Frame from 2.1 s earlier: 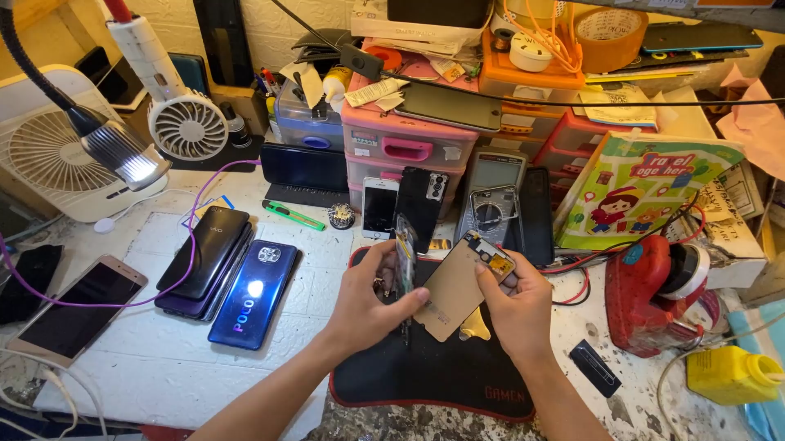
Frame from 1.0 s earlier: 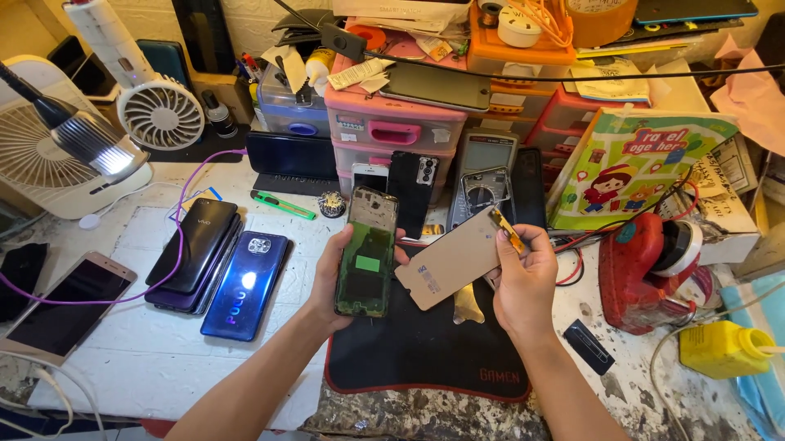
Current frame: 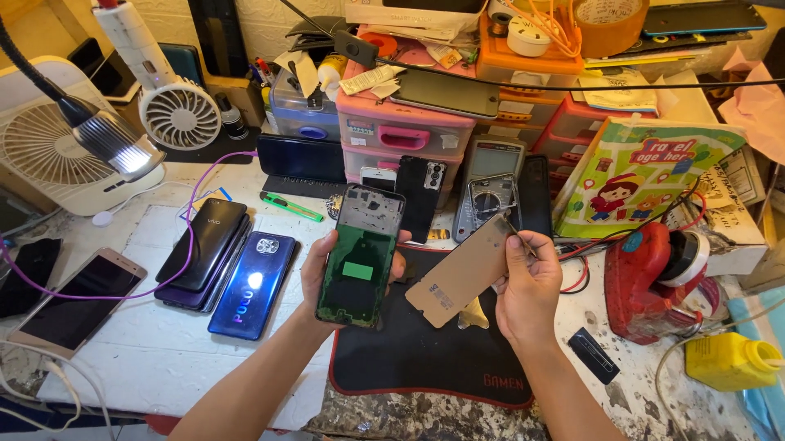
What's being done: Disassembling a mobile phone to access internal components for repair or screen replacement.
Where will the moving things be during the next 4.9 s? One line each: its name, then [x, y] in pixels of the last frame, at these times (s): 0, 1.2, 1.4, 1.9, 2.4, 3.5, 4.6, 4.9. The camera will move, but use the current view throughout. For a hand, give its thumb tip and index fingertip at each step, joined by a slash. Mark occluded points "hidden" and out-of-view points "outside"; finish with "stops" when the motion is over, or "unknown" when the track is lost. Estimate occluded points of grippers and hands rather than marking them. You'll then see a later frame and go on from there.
phone body frame: [361, 257] [371, 265] [371, 265] [372, 264] [383, 268] [393, 272] [396, 284] [384, 267]
gold-backed phone screen panel: [464, 271] [449, 292] [439, 292] [463, 284] [581, 245] [570, 236] stops
green transparent protective film: [357, 273] [367, 281] [367, 281] [367, 279] [378, 284] [392, 286] [392, 298] [383, 282]
left hand: [333, 218]/[407, 220] [347, 227]/[419, 231] [350, 231]/[421, 234] [349, 226]/[419, 231] [360, 228]/[428, 233] [362, 226]/[434, 250] [394, 242]/[439, 269] [355, 223]/[414, 231]
right hand: [516, 240]/[521, 238] [489, 244]/[490, 245] [471, 253]/[481, 234] [499, 242]/[505, 220] [628, 211]/[636, 200] [438, 272]/[445, 256] [388, 296]/[392, 282] [418, 288]/[416, 274]

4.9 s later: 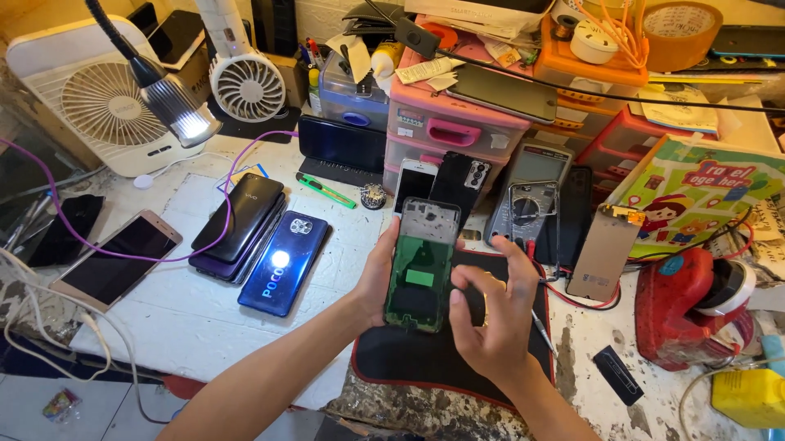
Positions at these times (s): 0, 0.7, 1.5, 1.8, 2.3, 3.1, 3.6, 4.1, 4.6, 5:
phone body frame: [422, 265] [435, 280] [523, 241] [526, 240] [521, 241] [507, 246] [488, 254] [488, 256] [519, 247] [516, 247]
green transparent protective film: [420, 279] [429, 293] [507, 251] [508, 250] [503, 252] [493, 256] [478, 263] [477, 264] [496, 259] [494, 256]
metal tweezers: hidden hidden [439, 244] [440, 278] [440, 275] [435, 275] [425, 261] [420, 258] [431, 269] [428, 269]
left hand: [398, 216]/[456, 232] [411, 226]/[457, 260] [419, 236]/[445, 239] [446, 281]/[452, 281] [445, 279]/[451, 279] [444, 280]/[448, 271] [444, 265]/[443, 268] [441, 262]/[439, 268] [442, 270]/[441, 271] [443, 271]/[443, 272]
right hand: [459, 290]/[458, 276] [442, 298]/[425, 283] [517, 260]/[511, 241] [518, 261]/[514, 247] [507, 260]/[505, 251] [496, 263]/[495, 250] [485, 271]/[475, 263] [466, 297]/[473, 272] [484, 279]/[498, 264] [485, 275]/[497, 260]

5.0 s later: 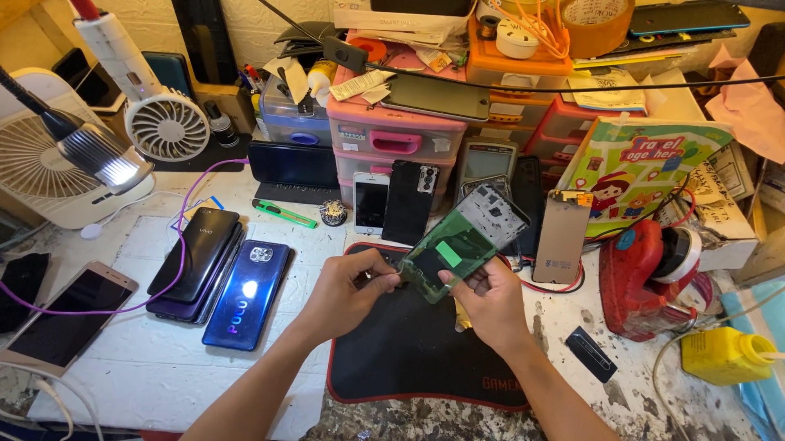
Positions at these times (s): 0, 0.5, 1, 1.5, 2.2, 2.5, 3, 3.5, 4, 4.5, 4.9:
phone body frame: [466, 243] [436, 255] [429, 260] [401, 310] [401, 329] [404, 329] [410, 334] [410, 334] [410, 334] [401, 327] [437, 303]
green transparent protective film: [446, 255] [425, 266] [416, 244] [357, 221] [352, 216] [390, 206] [430, 255] [540, 233] [563, 233] stops
metal tweezers: [383, 277] [369, 268] [356, 257] [338, 242] [335, 253] [359, 263] [394, 295] [391, 302] [384, 278] [358, 274] [367, 252]
left hand: [397, 277]/[398, 278] [390, 266]/[393, 272] [377, 254]/[377, 262] [342, 236]/[338, 247] [344, 233]/[358, 255] [376, 254]/[377, 265] [408, 288]/[414, 289] [399, 304]/[408, 302] [381, 285]/[389, 275] [367, 278]/[364, 282] [370, 261]/[376, 253]
right hand: [441, 275]/[452, 258] [422, 285]/[426, 273] [422, 289]/[426, 274] [412, 322]/[418, 327] [413, 346]/[440, 337] [418, 344]/[434, 334] [432, 333]/[422, 279] [543, 243]/[563, 220] [413, 309]/[417, 286] [386, 331]/[408, 250] [441, 289]/[463, 228]

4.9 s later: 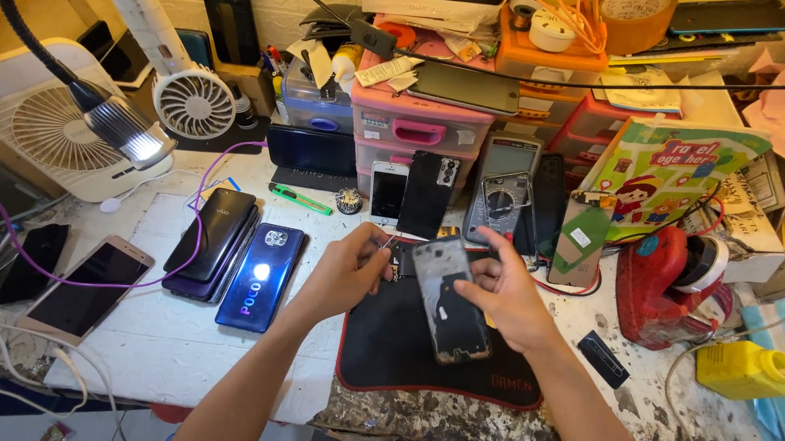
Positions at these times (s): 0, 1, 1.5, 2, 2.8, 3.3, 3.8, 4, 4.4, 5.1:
phone body frame: [450, 300] [474, 257] [465, 261] [467, 261] [486, 250] [443, 281] [332, 207] [315, 201] [286, 198] [378, 278]
metal tweezers: [383, 245] [429, 277] [422, 279] [414, 275] [287, 211] [397, 272] [286, 217] [271, 215] [246, 209] [334, 256]
gold foil scrap: [489, 318] [489, 318] [489, 318] [489, 318] [489, 318] [489, 318] [467, 284] [463, 296] [455, 283] [383, 264]
left hand: [385, 254]/[391, 246] [429, 284]/[429, 277] [424, 281]/[424, 281] [419, 277]/[416, 281] [297, 194]/[305, 204] [430, 284]/[426, 275] [321, 202]/[317, 211] [303, 196]/[300, 210] [280, 192]/[277, 210] [378, 265]/[371, 275]
right hand: [454, 286]/[480, 226] [479, 257]/[500, 231] [470, 262]/[491, 234] [473, 261]/[495, 233] [497, 251]/[518, 228] [455, 276]/[467, 244] [462, 302]/[474, 281] [478, 316]/[471, 268] [473, 276]/[463, 260] [458, 212]/[444, 202]

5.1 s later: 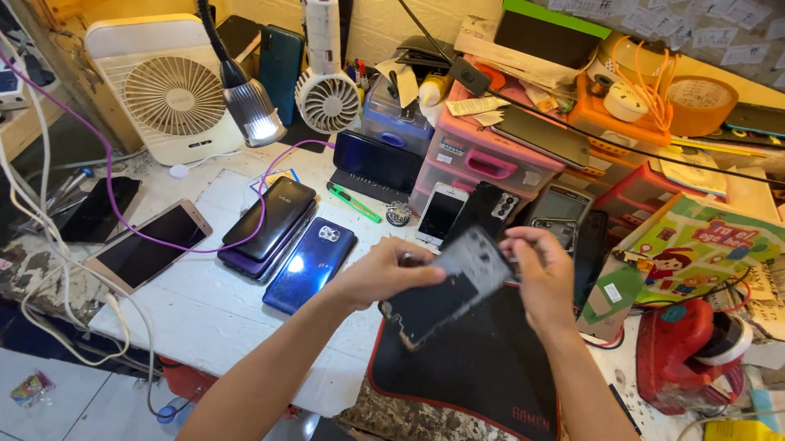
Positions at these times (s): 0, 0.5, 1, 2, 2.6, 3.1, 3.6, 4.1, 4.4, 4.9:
phone body frame: [445, 288] [455, 346] [481, 340] stops
metal tweezers: [407, 260] [451, 304] [444, 284] [444, 312] [446, 316] [453, 317] [452, 314] [452, 310] [454, 309] [456, 304]
gold foil scrap: [429, 279] [386, 261] stops
left hand: [447, 276]/[438, 284] [478, 323]/[471, 329] [444, 280]/[447, 291] [454, 319]/[452, 326] [458, 320]/[457, 323] [458, 316]/[447, 327] [457, 313]/[442, 326] [454, 312]/[443, 322] [457, 310]/[446, 320] [467, 310]/[462, 304]
right hand: [519, 243]/[507, 232] [467, 379]/[471, 321] [476, 386]/[498, 326] [472, 371]/[480, 313] stops

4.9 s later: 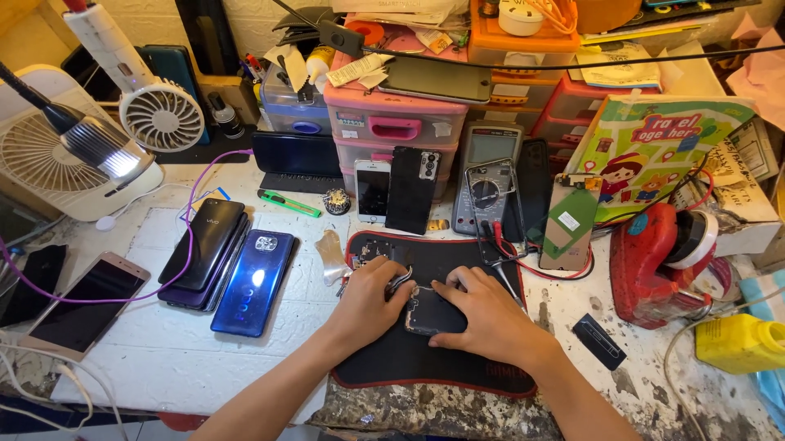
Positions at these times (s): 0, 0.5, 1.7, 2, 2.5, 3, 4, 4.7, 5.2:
phone body frame: [437, 312] [438, 312] [436, 310] [443, 308] [442, 309] [430, 318] [452, 308] [463, 307] [463, 307]
metal tweezers: [400, 281] [407, 285] [247, 439] outside [230, 438] [270, 407] [379, 322] [382, 339] [381, 347]
left hand: [412, 283]/[407, 279] [415, 285]/[403, 290] outside outside [234, 431]/outside outside [393, 322]/[400, 315] [388, 343]/[402, 328] [381, 347]/[394, 341]
right hand: [430, 343]/[432, 283] [430, 343]/[433, 281] [436, 340]/[434, 282] [444, 335]/[439, 280] [443, 334]/[439, 279] [432, 346]/[421, 288] [443, 344]/[421, 315] [417, 335]/[404, 315] [410, 331]/[412, 341]

